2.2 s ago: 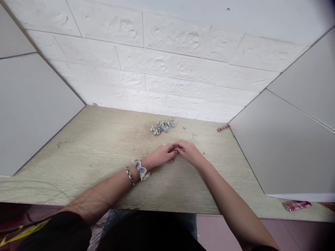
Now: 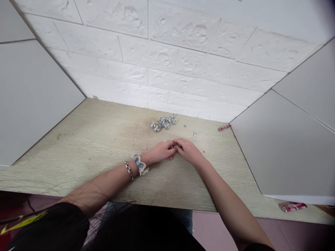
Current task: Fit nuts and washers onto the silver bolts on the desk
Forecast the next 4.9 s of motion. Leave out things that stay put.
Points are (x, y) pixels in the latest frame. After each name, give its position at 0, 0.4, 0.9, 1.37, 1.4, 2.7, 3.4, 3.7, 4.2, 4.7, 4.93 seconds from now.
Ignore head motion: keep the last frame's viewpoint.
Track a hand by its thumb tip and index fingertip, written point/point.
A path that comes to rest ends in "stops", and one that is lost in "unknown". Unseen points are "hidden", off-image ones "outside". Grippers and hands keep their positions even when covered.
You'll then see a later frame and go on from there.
silver bolt: (175, 146) (175, 142) (175, 143) (174, 146) (174, 145) (172, 135) (175, 141) stops
left hand: (177, 150)/(177, 153) (178, 145)/(178, 148) (179, 145)/(177, 149) (180, 149)/(179, 153) (179, 147)/(179, 150) (175, 138)/(176, 137) (173, 145)/(178, 142) (173, 145)/(178, 146) (172, 144)/(175, 137) (176, 141)/(177, 142) (173, 141)/(176, 145)
right hand: (176, 147)/(171, 145) (177, 144)/(174, 141) (176, 142)/(178, 147) (175, 143)/(171, 137) (176, 142)/(171, 136) (191, 131)/(183, 140) (172, 145)/(171, 139) (173, 145)/(171, 140) (176, 145)/(172, 145) (175, 144)/(172, 145) (174, 145)/(171, 142)

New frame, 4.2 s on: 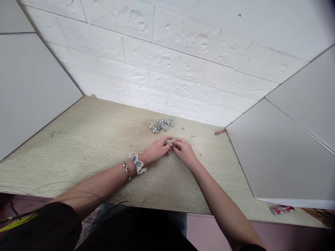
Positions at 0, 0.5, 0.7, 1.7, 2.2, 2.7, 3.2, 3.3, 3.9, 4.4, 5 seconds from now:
left hand: (170, 146)/(173, 139) (174, 144)/(175, 144) (171, 143)/(174, 147) (172, 140)/(171, 150) (177, 145)/(177, 149) (176, 148)/(176, 153) (178, 148)/(175, 136) (177, 147)/(170, 132) (173, 139)/(164, 129) (176, 142)/(167, 131) (173, 139)/(164, 128)
right hand: (174, 147)/(170, 147) (173, 146)/(170, 147) (172, 147)/(169, 144) (172, 146)/(169, 143) (172, 147)/(169, 145) (170, 152)/(168, 150) (170, 150)/(166, 144) (170, 150)/(165, 142) (179, 145)/(167, 137) (185, 139)/(170, 138) (185, 140)/(170, 141)

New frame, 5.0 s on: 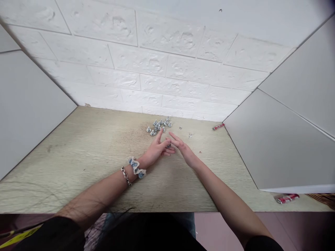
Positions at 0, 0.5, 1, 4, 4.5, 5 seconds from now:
silver bolt: (171, 145) (173, 150) (174, 152) (174, 158) (172, 155) (169, 145)
left hand: (171, 140)/(162, 130) (176, 144)/(166, 131) (177, 147)/(168, 133) (177, 161)/(177, 165) (174, 157)/(172, 163) (172, 146)/(174, 145)

